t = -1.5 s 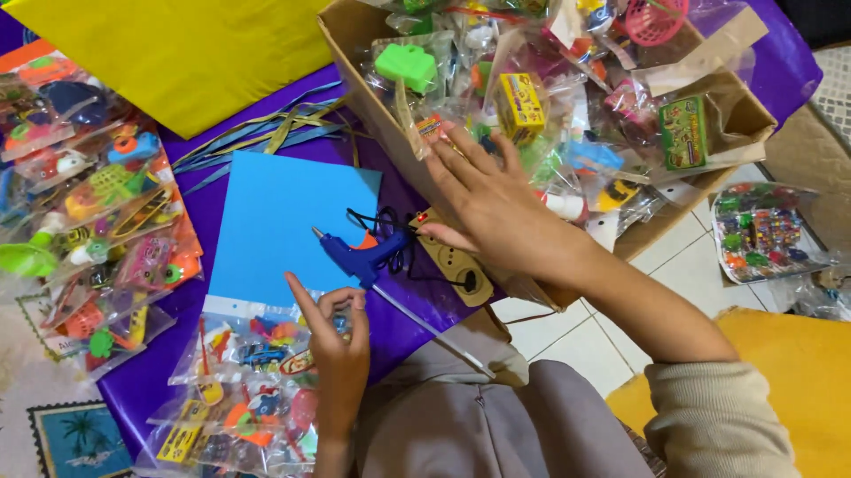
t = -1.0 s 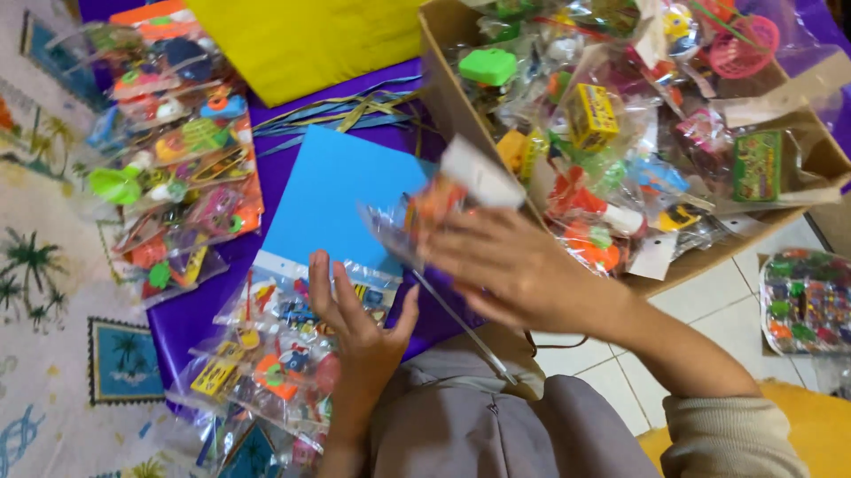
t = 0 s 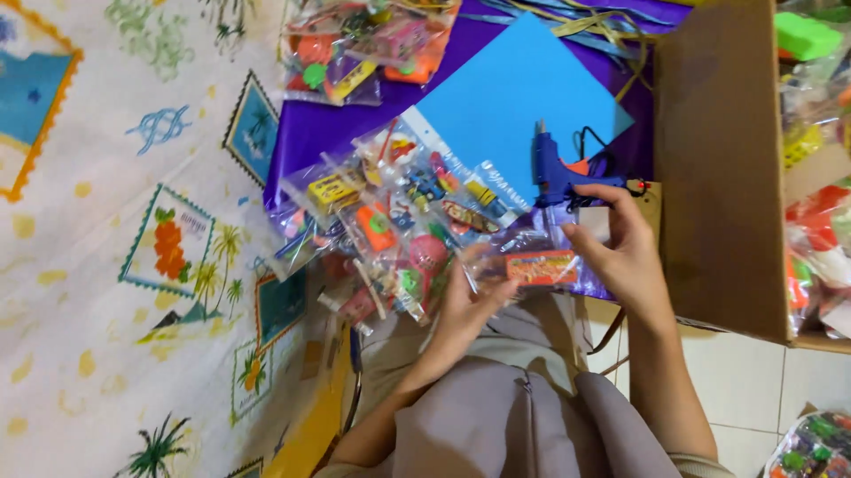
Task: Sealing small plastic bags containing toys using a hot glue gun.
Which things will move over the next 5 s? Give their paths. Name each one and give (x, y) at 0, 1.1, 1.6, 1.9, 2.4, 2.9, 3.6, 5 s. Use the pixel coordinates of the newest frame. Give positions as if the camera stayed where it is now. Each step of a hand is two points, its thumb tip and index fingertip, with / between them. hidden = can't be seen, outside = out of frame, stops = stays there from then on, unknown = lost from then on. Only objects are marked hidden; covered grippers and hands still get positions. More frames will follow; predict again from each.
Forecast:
clear toy bag with orange box and white header: (541, 264) (515, 261) (506, 258) (509, 248) (489, 267) (433, 243) (430, 237) (356, 225)
blue hot glue gun with glue stick: (551, 170) (551, 170) (551, 170) (551, 170) (551, 170) (551, 170) (547, 171) (548, 141)
left hand: (515, 286)/(488, 246) (480, 296)/(471, 265) (459, 287)/(458, 264) (446, 282)/(447, 264) (478, 298)/(450, 272) (426, 256)/(386, 225) (422, 191)/(432, 168) (324, 185)/(330, 173)
right hand: (564, 232)/(580, 187) (558, 240)/(547, 214) (550, 233)/(540, 209) (557, 229)/(547, 202) (523, 258)/(533, 212) (501, 230)/(492, 198) (558, 195)/(540, 167) (513, 149)/(519, 150)

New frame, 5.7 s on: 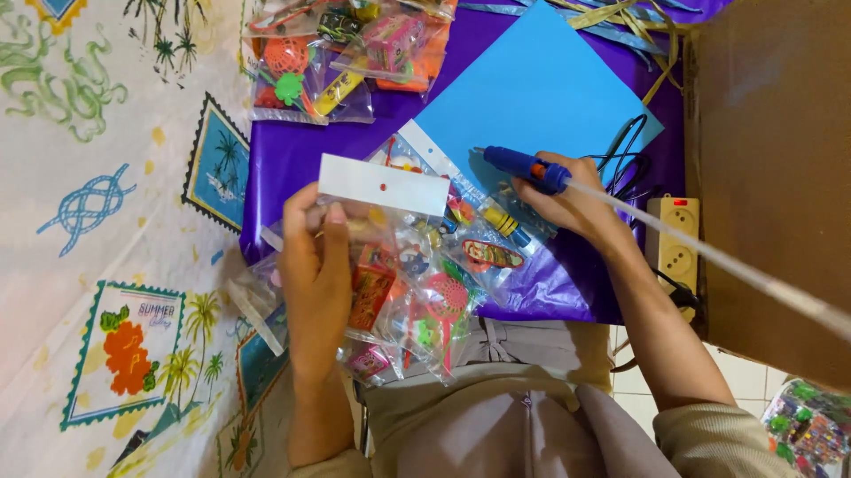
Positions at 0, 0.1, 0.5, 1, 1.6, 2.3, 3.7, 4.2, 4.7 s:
clear toy bag with orange box and white header: (375, 263) (383, 255) (386, 242) (386, 237) (388, 240) (389, 244) stops
left hand: (336, 212)/(335, 184) (344, 204)/(343, 178) (351, 193)/(351, 173) (352, 187)/(350, 170) (351, 191)/(350, 172) (352, 193)/(351, 176) stops
right hand: (517, 182)/(531, 187) (514, 182)/(532, 190) (510, 177)/(531, 185) (504, 172)/(525, 180) (502, 171)/(523, 182) (504, 175)/(525, 185) (500, 184)/(532, 191) (510, 192)/(528, 186) (518, 184)/(529, 184)

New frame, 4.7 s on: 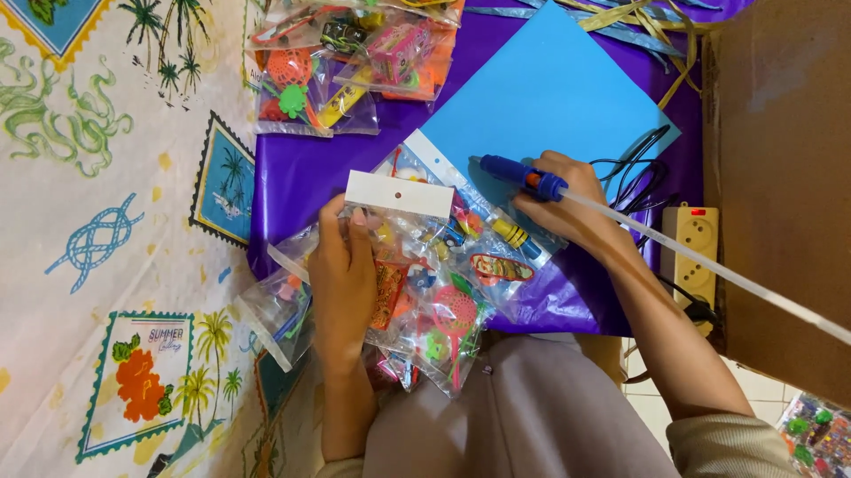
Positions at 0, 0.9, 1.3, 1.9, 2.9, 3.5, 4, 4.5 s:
clear toy bag with orange box and white header: (391, 268) (388, 268) (389, 268) (388, 269) (389, 268) (386, 272) (414, 274) (440, 229)
blue hot glue gun with glue stick: (520, 175) (516, 174) (517, 173) (519, 175) (525, 177) (515, 157) (564, 168) (551, 151)
left hand: (354, 216)/(354, 195) (352, 216)/(353, 194) (353, 216)/(353, 192) (352, 216)/(353, 194) (352, 215)/(352, 194) (351, 215)/(353, 194) (410, 212)/(403, 184) (453, 167)/(449, 157)
right hand: (524, 193)/(535, 194) (519, 190)/(535, 195) (521, 191)/(537, 197) (522, 192)/(537, 197) (528, 196)/(542, 199) (503, 181)/(538, 176) (534, 190)/(553, 197) (514, 190)/(528, 180)

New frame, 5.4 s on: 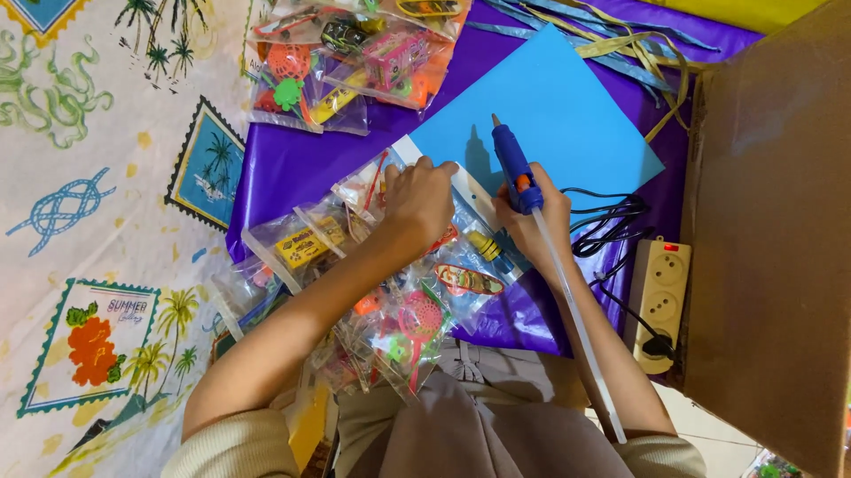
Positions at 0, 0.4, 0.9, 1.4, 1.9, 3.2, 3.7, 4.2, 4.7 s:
clear toy bag with orange box and white header: (432, 231) (430, 229) (430, 230) (411, 210) (407, 211) (407, 226) (401, 223) (418, 222) (426, 228)
blue hot glue gun with glue stick: (515, 167) (507, 170) (509, 172) (509, 174) (510, 177) (531, 173) (563, 215) (576, 244) (553, 242)
left hand: (438, 195)/(453, 167) (437, 193)/(451, 175) (438, 193)/(449, 185) (431, 208)/(447, 192) (438, 196)/(443, 187) (483, 224)/(464, 221) (481, 217)/(461, 217) (482, 231)/(467, 227) (489, 194)/(453, 213)
right hand: (497, 201)/(504, 186) (495, 203)/(500, 190) (496, 204)/(501, 193) (494, 205)/(503, 195) (494, 208)/(503, 198) (504, 199)/(508, 197) (534, 222)/(539, 244) (549, 250)/(553, 279) (531, 248)/(545, 272)

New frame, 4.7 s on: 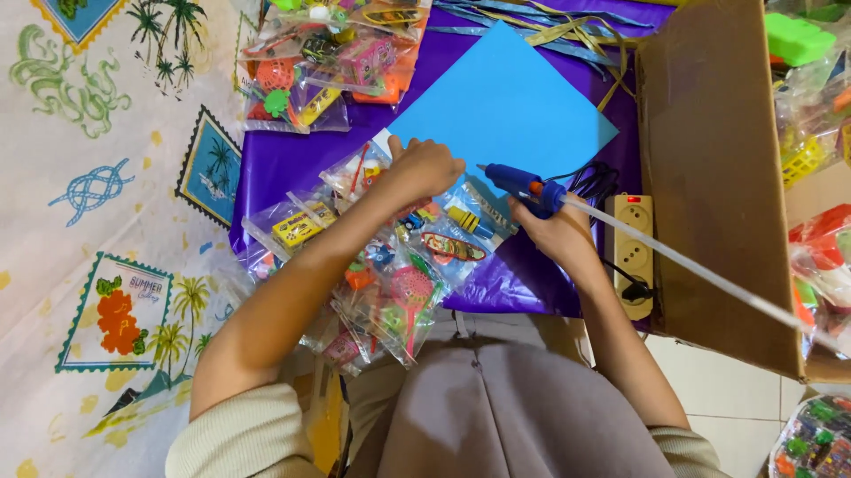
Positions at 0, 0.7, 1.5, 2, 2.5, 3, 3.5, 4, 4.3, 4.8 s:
clear toy bag with orange box and white header: (414, 202) (404, 187) (405, 187) (407, 188) (404, 190) (407, 190) (406, 192) (406, 191) (403, 193) (399, 196)
blue hot glue gun with glue stick: (524, 187) (488, 182) (483, 179) (485, 180) (484, 181) (486, 183) (486, 185) (479, 168) (481, 161) (523, 158)
left hand: (464, 161)/(437, 186) (447, 140)/(423, 157) (448, 140)/(424, 156) (451, 139)/(426, 157) (450, 140)/(425, 156) (452, 140)/(428, 158) (450, 143)/(427, 159) (449, 143)/(425, 162) (449, 147)/(425, 165) (464, 180)/(430, 186)
right hand: (505, 195)/(522, 217) (478, 198)/(495, 193) (477, 192)/(490, 198) (478, 192)/(496, 202) (476, 193)/(496, 199) (478, 193)/(498, 200) (482, 195)/(502, 201) (470, 182)/(504, 189) (488, 182)/(522, 194) (509, 178)/(523, 206)

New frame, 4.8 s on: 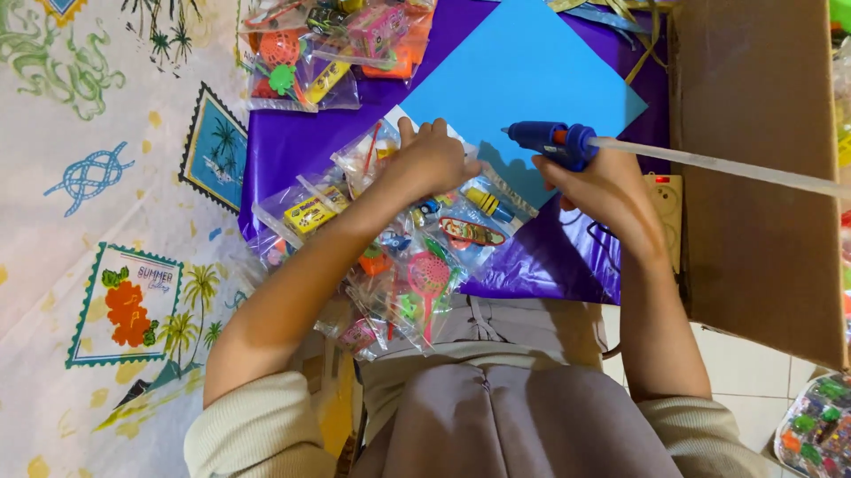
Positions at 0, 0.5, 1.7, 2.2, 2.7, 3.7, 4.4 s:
blue hot glue gun with glue stick: (551, 141) (533, 135) (538, 142) (548, 147) (544, 168) (515, 175) (514, 177)
left hand: (482, 163)/(444, 168) (479, 189)/(449, 153) (487, 176)/(455, 172) (467, 185)/(464, 178) (453, 162)/(451, 155) (456, 142)/(455, 141) (458, 147)/(454, 143)
right hand: (534, 163)/(548, 193) (515, 149)/(521, 184) (521, 154)/(522, 187) (522, 162)/(524, 191) (526, 175)/(535, 200) (503, 187)/(528, 196) (504, 187)/(527, 196)

